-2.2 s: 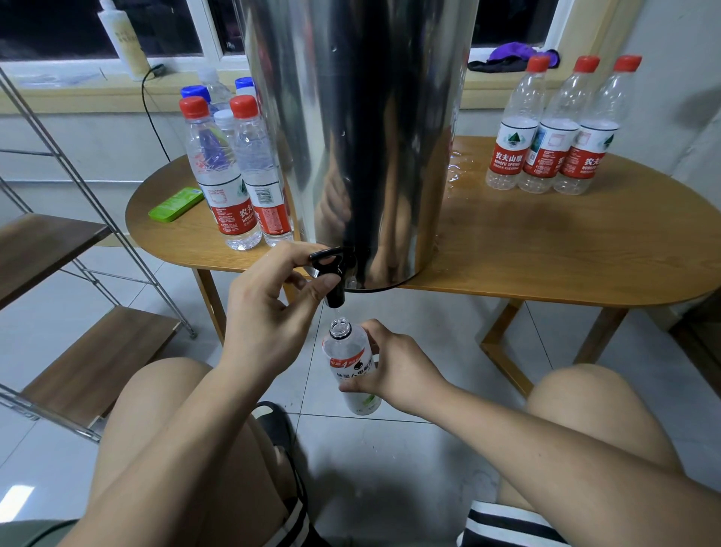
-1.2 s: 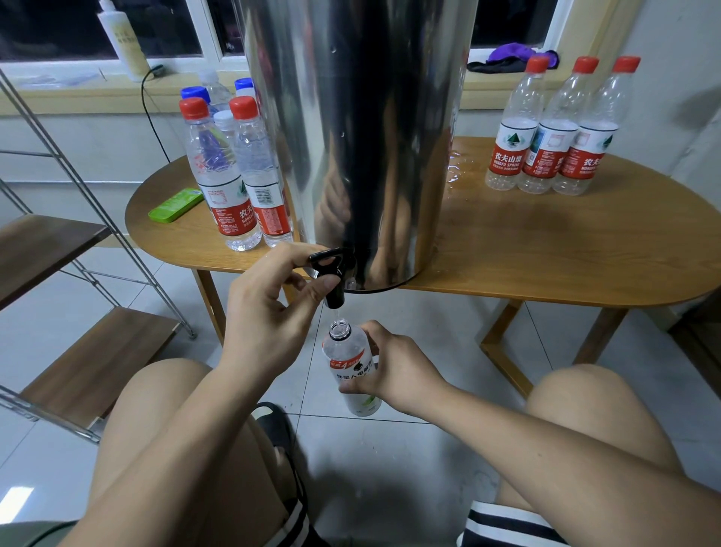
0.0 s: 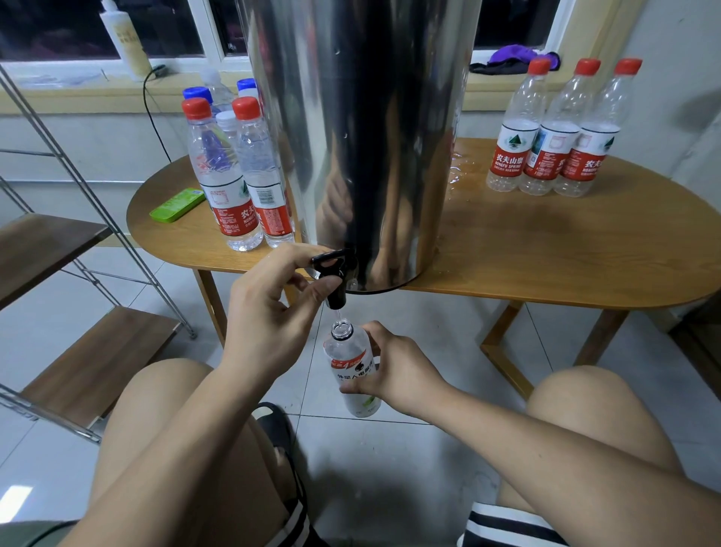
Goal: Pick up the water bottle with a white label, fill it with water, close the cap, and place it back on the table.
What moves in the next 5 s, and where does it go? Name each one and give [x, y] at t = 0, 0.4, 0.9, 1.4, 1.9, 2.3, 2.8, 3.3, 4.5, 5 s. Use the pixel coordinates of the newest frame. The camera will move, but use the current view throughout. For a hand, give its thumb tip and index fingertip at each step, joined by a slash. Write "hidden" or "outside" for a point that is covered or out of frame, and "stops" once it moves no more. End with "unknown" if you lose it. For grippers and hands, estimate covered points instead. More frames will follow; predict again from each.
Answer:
white-label water bottle: [353, 370] [353, 370] [352, 369] [352, 369] [353, 369] [353, 369] [352, 369] [352, 370] [353, 386] [359, 386]
black bottle cap: hidden hidden hidden hidden hidden hidden [289, 260] [290, 258] [330, 336] [326, 356]
left hand: [331, 280]/[331, 263] [332, 279]/[332, 263] [331, 280]/[332, 262] [331, 278]/[332, 260] [330, 281]/[331, 263] [331, 280]/[331, 258] [298, 256]/[306, 240] [292, 263]/[287, 252] [336, 346]/[328, 325] [356, 368]/[313, 355]
right hand: [339, 387]/[354, 340] [339, 387]/[354, 340] [339, 387]/[355, 341] [339, 386]/[355, 340] [339, 387]/[355, 341] [339, 387]/[355, 342] [340, 389]/[354, 340] [339, 389]/[353, 340] [342, 410]/[352, 359] [345, 416]/[356, 360]

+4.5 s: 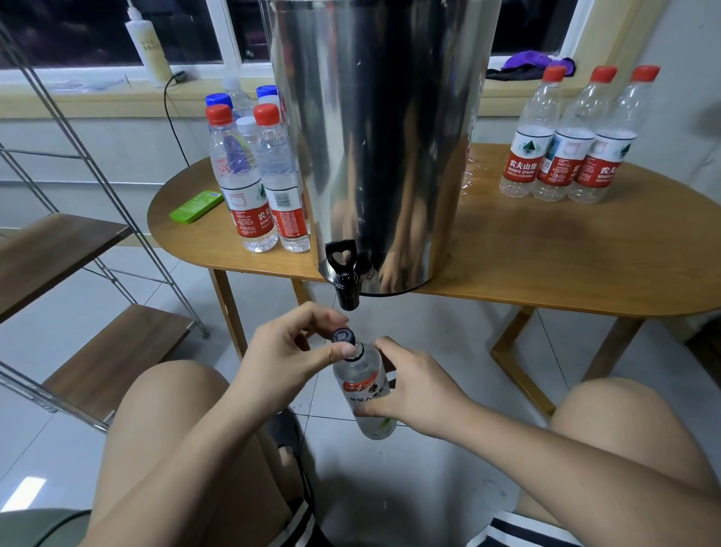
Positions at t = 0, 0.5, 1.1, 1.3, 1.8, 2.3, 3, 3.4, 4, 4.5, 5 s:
white-label water bottle: [365, 387] [371, 388] [375, 390] [379, 388] [381, 385] [376, 388] [388, 392] [394, 391] [377, 369] [314, 308] [252, 213]
black bottle cap: [344, 337] [339, 356] [346, 350] [352, 356] [352, 352] [342, 357] [360, 365] [365, 357] [368, 307] [306, 240] [235, 144]
left hand: [350, 346]/[342, 326] [369, 369]/[327, 355] [365, 358]/[341, 345] [350, 371]/[369, 344] [357, 358]/[355, 343] [368, 358]/[330, 356] [363, 377]/[373, 354] [374, 363]/[366, 349] [387, 419]/[367, 344] [338, 361]/[318, 325] [280, 246]/[252, 225]
right hand: [354, 410]/[364, 360] [356, 416]/[368, 361] [364, 411]/[373, 363] [369, 411]/[376, 359] [369, 409]/[378, 358] [368, 414]/[371, 362] [381, 419]/[372, 360] [385, 418]/[387, 364] [367, 387]/[370, 321] [302, 341]/[328, 258] [390, 257]/[399, 242]

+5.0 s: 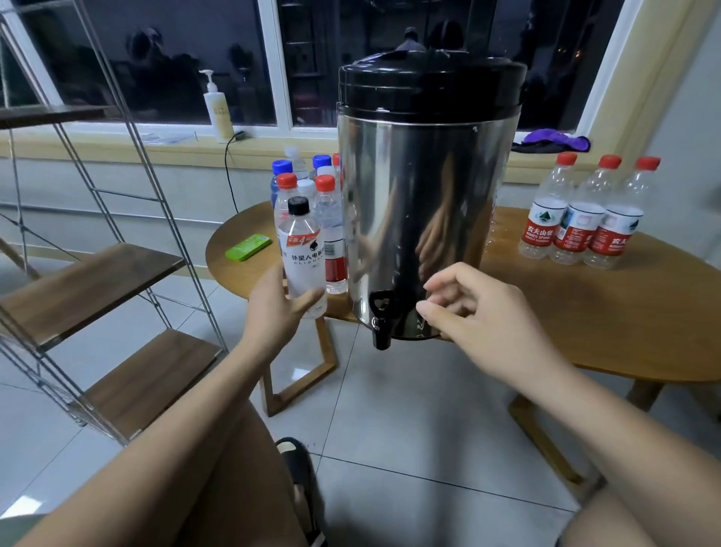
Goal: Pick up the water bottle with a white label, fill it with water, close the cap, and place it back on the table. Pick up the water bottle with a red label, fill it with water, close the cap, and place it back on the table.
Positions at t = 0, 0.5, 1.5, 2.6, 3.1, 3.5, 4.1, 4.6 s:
white-label water bottle: [303, 259] [304, 241] [310, 236] stops
black bottle cap: [299, 205] [298, 189] stops
red-label water bottle with red cap: [621, 217] [621, 217] [621, 217] [622, 215] [636, 235] [562, 312] [469, 417] [468, 437]
left hand: [322, 288]/[300, 269] [327, 271]/[300, 244] [395, 373]/[385, 369] [484, 375]/[480, 375] [482, 380]/[479, 379] [475, 380]/[468, 365] [457, 405]/[450, 370] [415, 404]/[427, 383]
right hand: [422, 307]/[430, 295] [435, 309]/[439, 299] [518, 287]/[527, 281] [596, 245]/[634, 221] [603, 267]/[639, 246] [523, 361]/[549, 319] [447, 435]/[448, 379] [452, 458]/[446, 394]

